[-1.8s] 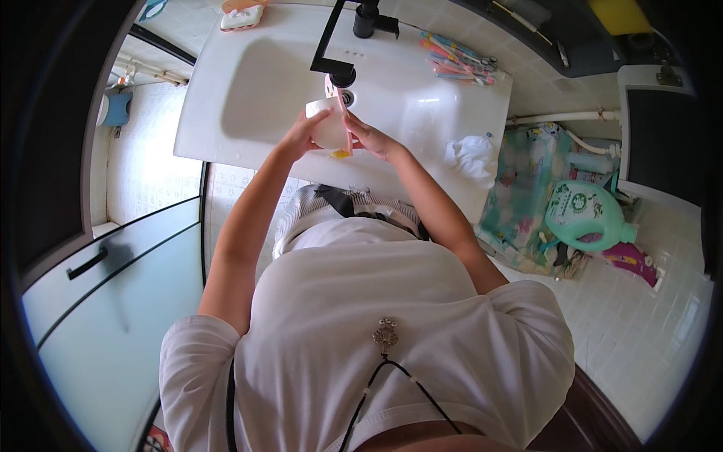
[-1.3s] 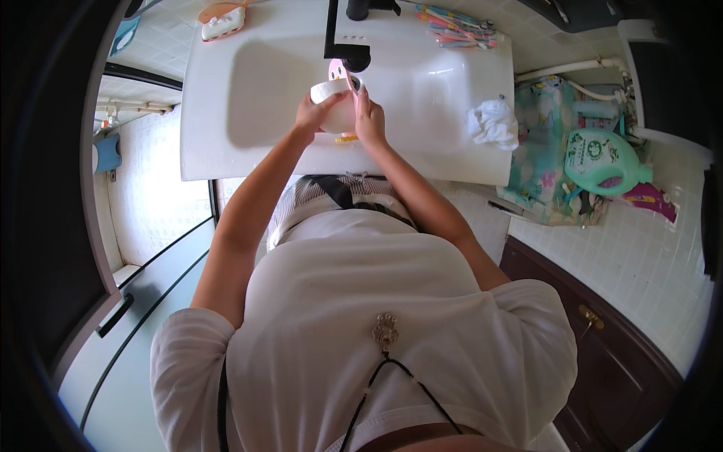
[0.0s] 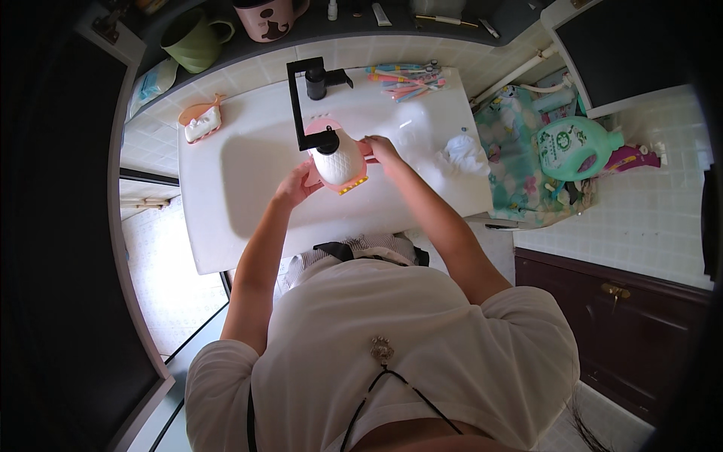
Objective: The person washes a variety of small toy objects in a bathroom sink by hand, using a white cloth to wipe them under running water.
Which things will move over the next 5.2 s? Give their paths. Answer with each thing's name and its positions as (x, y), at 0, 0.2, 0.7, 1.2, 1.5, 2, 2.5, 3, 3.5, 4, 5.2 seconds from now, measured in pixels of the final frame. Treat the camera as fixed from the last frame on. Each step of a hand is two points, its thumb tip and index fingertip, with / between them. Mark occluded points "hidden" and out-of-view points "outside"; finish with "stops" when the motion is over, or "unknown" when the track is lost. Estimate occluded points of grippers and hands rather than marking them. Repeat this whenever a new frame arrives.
pink and white penguin-shaped toothbrush holder: (337, 158) (341, 161) (331, 158) (322, 157) (312, 159) (328, 166) (321, 159) (314, 161) (327, 167) (329, 159) (318, 168)
left hand: (310, 158)/(321, 157) (315, 162)/(322, 159) (304, 158)/(310, 156) (310, 154)/(310, 155) (306, 168)/(304, 165) (340, 182)/(309, 143) (338, 173)/(327, 150) (329, 176)/(325, 160) (308, 159)/(317, 159) (303, 154)/(319, 162) (306, 153)/(330, 155)
right hand: (367, 136)/(364, 139) (355, 88)/(367, 84) (354, 79)/(366, 72) (322, 142)/(331, 125) (323, 138)/(319, 140) (344, 153)/(338, 143) (341, 143)/(337, 132) (320, 165)/(333, 134) (337, 150)/(337, 142) (358, 138)/(345, 146) (329, 173)/(324, 162)

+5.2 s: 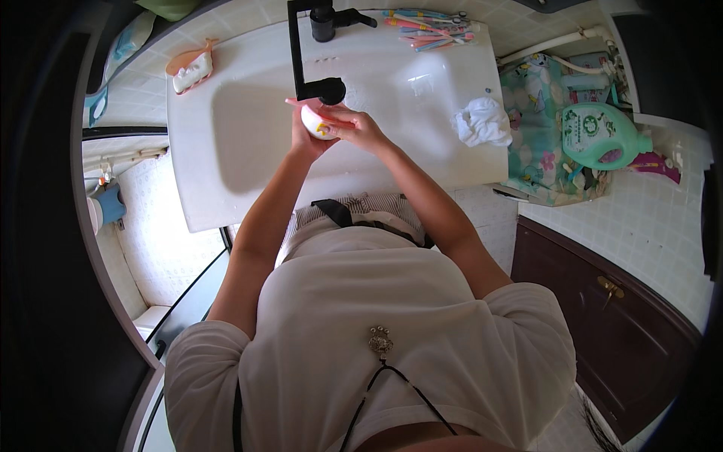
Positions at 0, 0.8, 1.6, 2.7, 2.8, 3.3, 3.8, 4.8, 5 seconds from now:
pink and white penguin-shaped toothbrush holder: (316, 120) (327, 121) (329, 117) (342, 104) (340, 104) (326, 110) (336, 112) (312, 114) (321, 113)
left hand: (303, 103)/(330, 105) (319, 108)/(322, 104) (337, 138)/(314, 101) (338, 127)/(322, 91) (338, 126)/(319, 89) (345, 129)/(308, 95) (331, 133)/(316, 99) (315, 114)/(322, 106) (320, 107)/(329, 102)
right hand: (327, 126)/(323, 113) (334, 99)/(327, 99) (341, 103)/(347, 92) (308, 123)/(314, 106) (309, 128)/(316, 104) (351, 111)/(372, 93) (337, 139)/(340, 114) (321, 124)/(322, 98) (331, 118)/(344, 89)

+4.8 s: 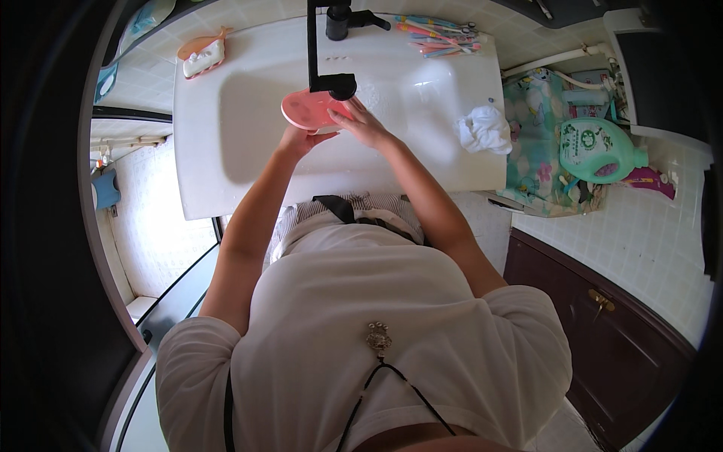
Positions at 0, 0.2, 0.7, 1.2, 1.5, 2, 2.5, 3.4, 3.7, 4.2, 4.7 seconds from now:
pink and white penguin-shaped toothbrush holder: (317, 110) (326, 109) (329, 114) (314, 119) (316, 115) (316, 110) (327, 110) (348, 104) (349, 107) (326, 118) (325, 122)
left hand: (320, 110)/(327, 103) (326, 103)/(335, 100) (330, 116)/(332, 105) (323, 109)/(318, 86) (327, 107)/(322, 83) (334, 93)/(345, 81) (305, 96)/(322, 93) (322, 98)/(316, 94) (324, 104)/(318, 100) (297, 115)/(297, 115) (295, 127)/(291, 127)
right hand: (327, 120)/(328, 94) (336, 115)/(350, 88) (360, 90)/(362, 102) (347, 94)/(342, 100) (351, 91)/(348, 94) (338, 111)/(344, 89) (353, 98)/(350, 101) (377, 106)/(386, 103) (376, 109)/(380, 107) (366, 101)/(370, 113) (375, 91)/(375, 99)

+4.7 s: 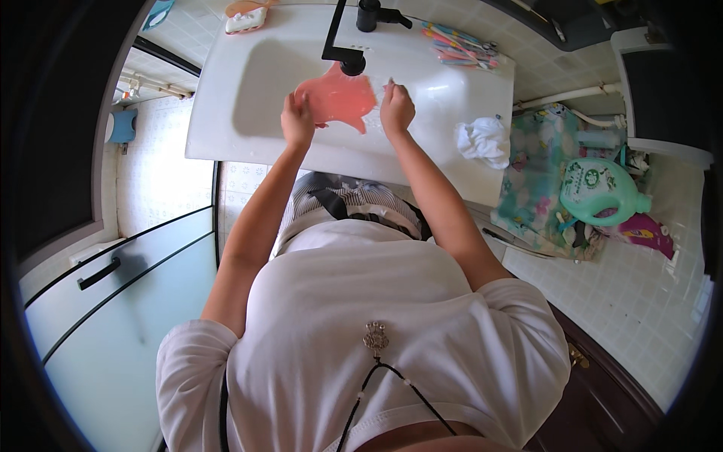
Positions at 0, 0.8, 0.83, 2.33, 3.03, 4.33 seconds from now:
pink and white penguin-shaped toothbrush holder: (336, 98) (281, 104) (280, 103) (357, 84) (364, 83) (343, 93)
left hand: (307, 95)/(304, 96) (258, 104)/(257, 107) (258, 102)/(256, 105) (354, 97)/(356, 108) (352, 103)/(348, 110) (336, 91)/(341, 92)
right hand: (389, 84)/(388, 93) (345, 70)/(339, 72) (346, 68)/(341, 69) (371, 89)/(379, 87) (367, 100)/(372, 100) (347, 72)/(355, 59)

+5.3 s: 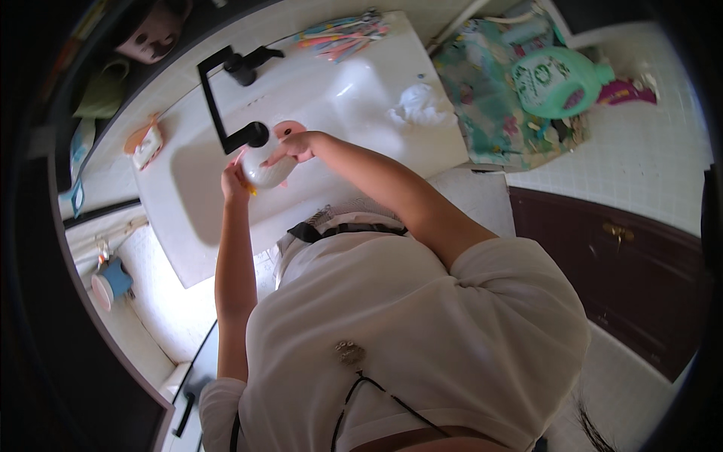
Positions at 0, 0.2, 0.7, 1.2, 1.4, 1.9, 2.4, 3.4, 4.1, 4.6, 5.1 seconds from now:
pink and white penguin-shaped toothbrush holder: (270, 159) (276, 146) (276, 146) (282, 150) (278, 150) (236, 163) (235, 166) (241, 171) (273, 154) (282, 145) (278, 149)
left hand: (240, 164)/(244, 154) (244, 155)/(252, 144) (251, 143)/(268, 140) (256, 149)/(276, 147) (250, 152)/(269, 147) (215, 179)/(229, 172) (212, 180)/(228, 173) (220, 179)/(228, 190) (244, 153)/(252, 158) (271, 152)/(263, 139) (277, 156)/(272, 146)
right hand: (267, 165)/(257, 156) (271, 141)/(272, 127) (282, 135)/(285, 131) (288, 145)/(295, 139) (281, 140)/(293, 135) (270, 122)/(276, 125) (257, 123)/(260, 130) (295, 166)/(271, 151) (279, 157)/(291, 144) (291, 145)/(300, 133) (292, 138)/(297, 140)

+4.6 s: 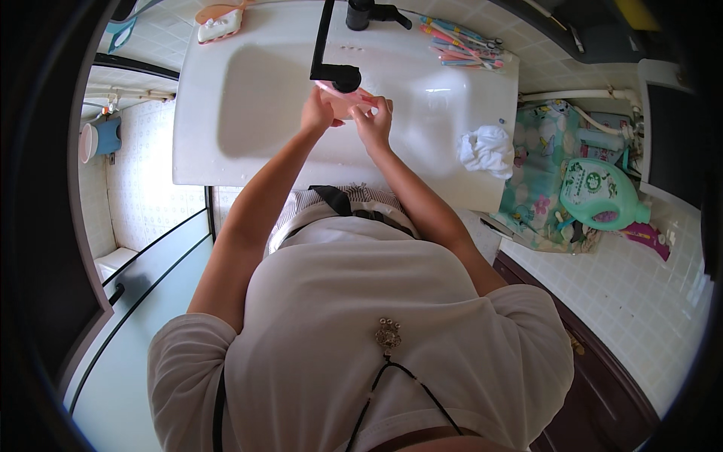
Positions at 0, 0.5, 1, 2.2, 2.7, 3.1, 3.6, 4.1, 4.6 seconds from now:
left hand: (329, 104)/(327, 87) (335, 111)/(332, 98) (344, 113)/(340, 95) (350, 124)/(354, 108) (346, 119)/(353, 111) (347, 117)/(358, 112) (352, 121)/(357, 107) (347, 117)/(358, 106) (344, 115)/(356, 107)
right hand: (353, 108)/(366, 102) (358, 102)/(360, 107) (369, 100)/(371, 103) (359, 104)/(361, 99) (364, 100)/(368, 96) stops

